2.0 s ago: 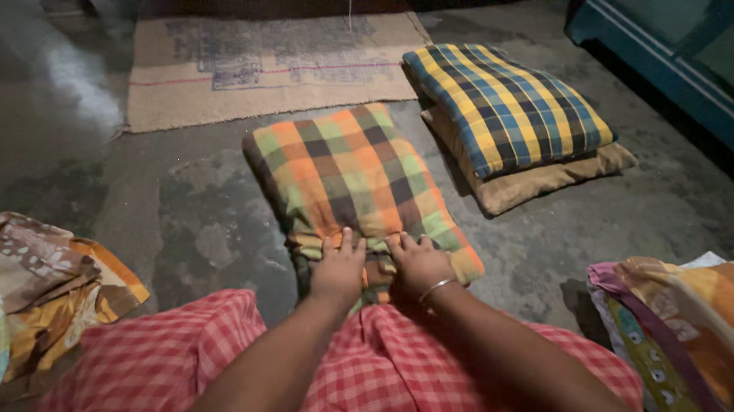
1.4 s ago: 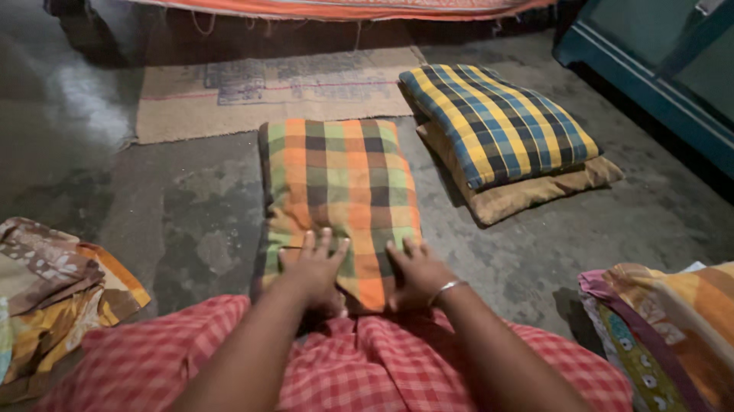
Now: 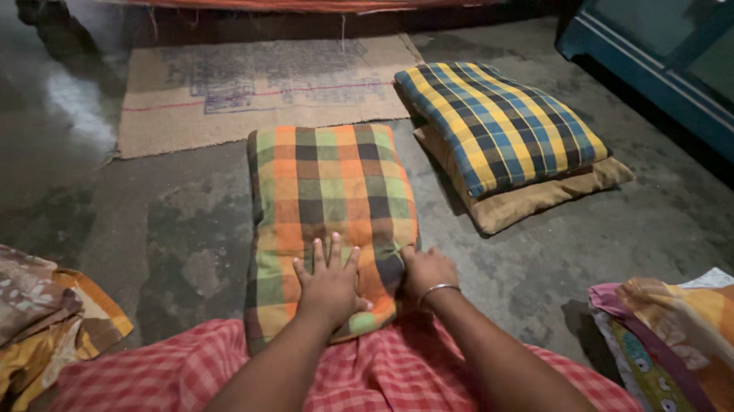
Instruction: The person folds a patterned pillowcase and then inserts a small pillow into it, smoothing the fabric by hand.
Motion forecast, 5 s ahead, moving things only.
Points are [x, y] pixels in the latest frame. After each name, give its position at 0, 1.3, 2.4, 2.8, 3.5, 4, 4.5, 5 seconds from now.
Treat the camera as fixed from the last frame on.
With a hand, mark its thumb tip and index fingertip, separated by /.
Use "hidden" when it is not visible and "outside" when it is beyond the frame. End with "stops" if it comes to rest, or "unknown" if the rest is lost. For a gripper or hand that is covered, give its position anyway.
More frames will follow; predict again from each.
orange and green checked pillow: [330, 227] [328, 203] [320, 233] [332, 237] [334, 231] [329, 247] [332, 242] [327, 240]
left hand: [369, 309]/[353, 247] [294, 229]/[302, 205] [323, 272]/[338, 234] [316, 278]/[317, 236] [314, 250]/[321, 232] [364, 311]/[358, 232] [352, 255]/[359, 238] [319, 232]/[279, 197]
right hand: [403, 290]/[410, 261] [381, 243]/[392, 215] [392, 270]/[402, 267] [378, 306]/[380, 249] [386, 253]/[386, 238] [405, 324]/[411, 249] [412, 271]/[410, 250] [396, 263]/[405, 220]

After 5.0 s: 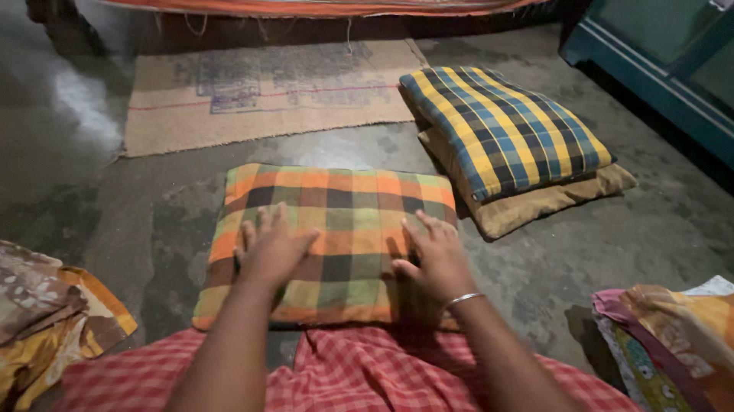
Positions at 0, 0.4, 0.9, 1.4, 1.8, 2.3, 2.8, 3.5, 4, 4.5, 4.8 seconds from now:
left hand: [325, 235]/[285, 200] [300, 226]/[260, 201] [275, 222]/[235, 210] [251, 242]/[226, 221] [251, 243]/[226, 221] [248, 243]/[223, 222] [246, 243]/[221, 222] [248, 239]/[225, 216] [272, 205]/[243, 178] [367, 199]/[351, 163] [356, 202]/[349, 179]
right hand: [401, 266]/[410, 223] [362, 252]/[369, 230] [345, 227]/[357, 203] [317, 226]/[324, 199] [287, 216]/[305, 189] [274, 216]/[287, 187] [243, 215]/[250, 186] [334, 177]/[346, 141] [379, 213]/[395, 191] [383, 210]/[391, 194] [385, 210]/[389, 195]

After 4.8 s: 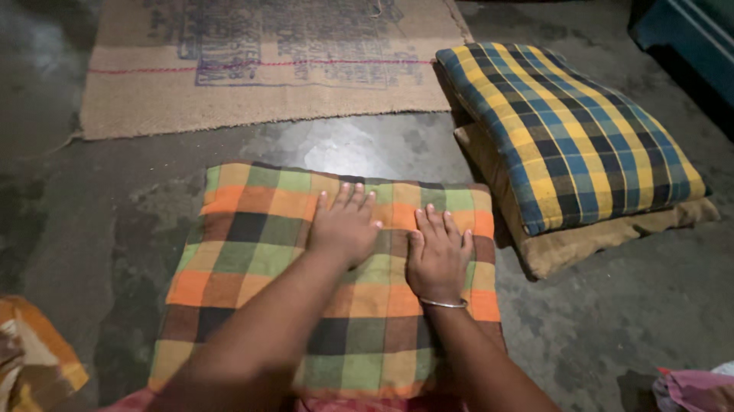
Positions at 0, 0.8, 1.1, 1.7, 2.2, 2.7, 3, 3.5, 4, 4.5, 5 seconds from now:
left hand: [378, 221]/[371, 188] [299, 204]/[277, 174] [294, 204]/[274, 174] [296, 205]/[276, 175] [297, 204]/[276, 173] [300, 202]/[281, 172] [299, 203]/[280, 171] [301, 198]/[282, 168] [301, 197]/[281, 167] [347, 265]/[334, 218] [356, 256]/[346, 214]
right hand: [415, 235]/[419, 214] [403, 234]/[409, 226] [371, 212]/[382, 183] [332, 213]/[339, 180] [382, 201]/[388, 190] [445, 194]/[465, 172] [426, 228]/[449, 201] [409, 258]/[432, 231] [346, 286]/[367, 249] [359, 251]/[374, 221] [367, 248]/[384, 219]

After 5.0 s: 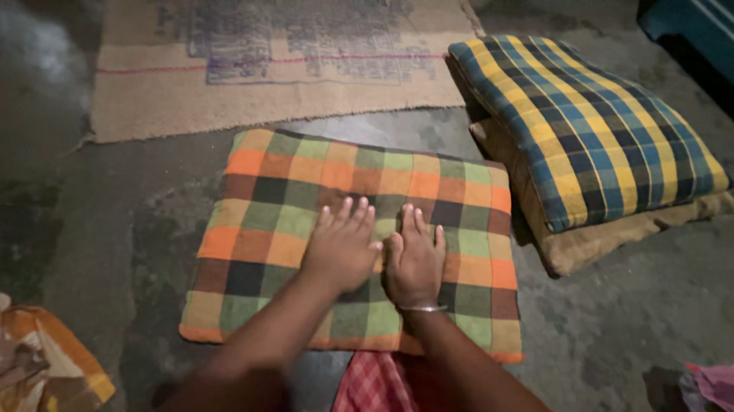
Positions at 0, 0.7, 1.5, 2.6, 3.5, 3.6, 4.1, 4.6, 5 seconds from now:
left hand: [381, 244]/[370, 202] [318, 227]/[291, 184] [283, 250]/[259, 210] [282, 251]/[259, 211] [285, 250]/[261, 209] [285, 249]/[262, 209] [286, 247]/[261, 205] [407, 261]/[393, 214] [411, 260]/[396, 214]
right hand: [393, 234]/[408, 207] [388, 233]/[393, 211] [336, 247]/[355, 209] [304, 299]/[335, 247] [393, 278]/[424, 239] [408, 259]/[441, 222] [444, 271]/[473, 244] [448, 265]/[475, 240] [425, 250]/[447, 209]

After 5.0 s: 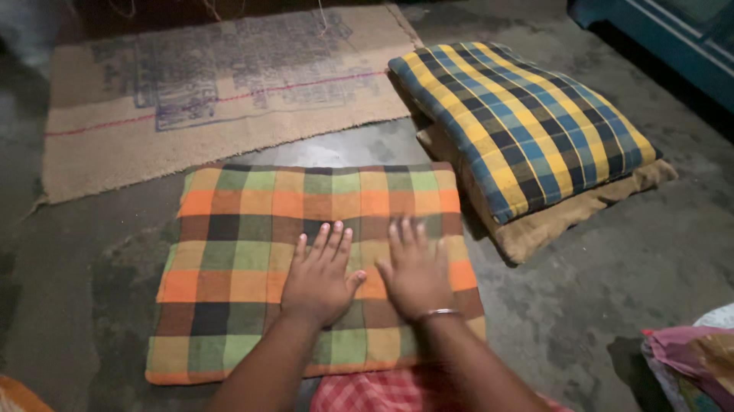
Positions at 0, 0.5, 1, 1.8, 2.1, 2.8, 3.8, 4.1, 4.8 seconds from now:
left hand: [364, 273]/[346, 230] [362, 271]/[339, 226] [365, 280]/[331, 225] [363, 271]/[336, 225] [364, 271]/[336, 226] [380, 216]/[358, 182] [371, 210]/[354, 178] stops
right hand: [377, 262]/[393, 219] [362, 255]/[368, 220] [350, 214]/[372, 172] [371, 217]/[389, 186] [408, 177]/[434, 145] [409, 205]/[428, 185] [385, 203]/[388, 174] [390, 192]/[397, 164] [430, 158]/[455, 128]

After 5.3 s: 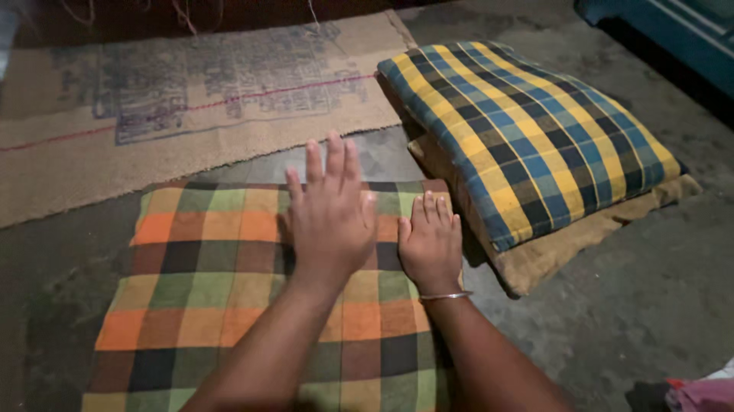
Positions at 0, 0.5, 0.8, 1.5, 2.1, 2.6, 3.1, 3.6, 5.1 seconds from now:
left hand: [366, 205]/[347, 159] [340, 192]/[304, 142] [279, 224]/[246, 191] [278, 227]/[247, 194] outside/[297, 325] outside/[278, 338] [259, 403]/[208, 313] outside/[13, 376] outside
right hand: [402, 219]/[420, 196] [402, 219]/[418, 197] [399, 219]/[415, 197] [327, 230]/[343, 193] [348, 377]/[367, 292] outside/[349, 333] [346, 358]/[360, 298] outside/[227, 380] outside

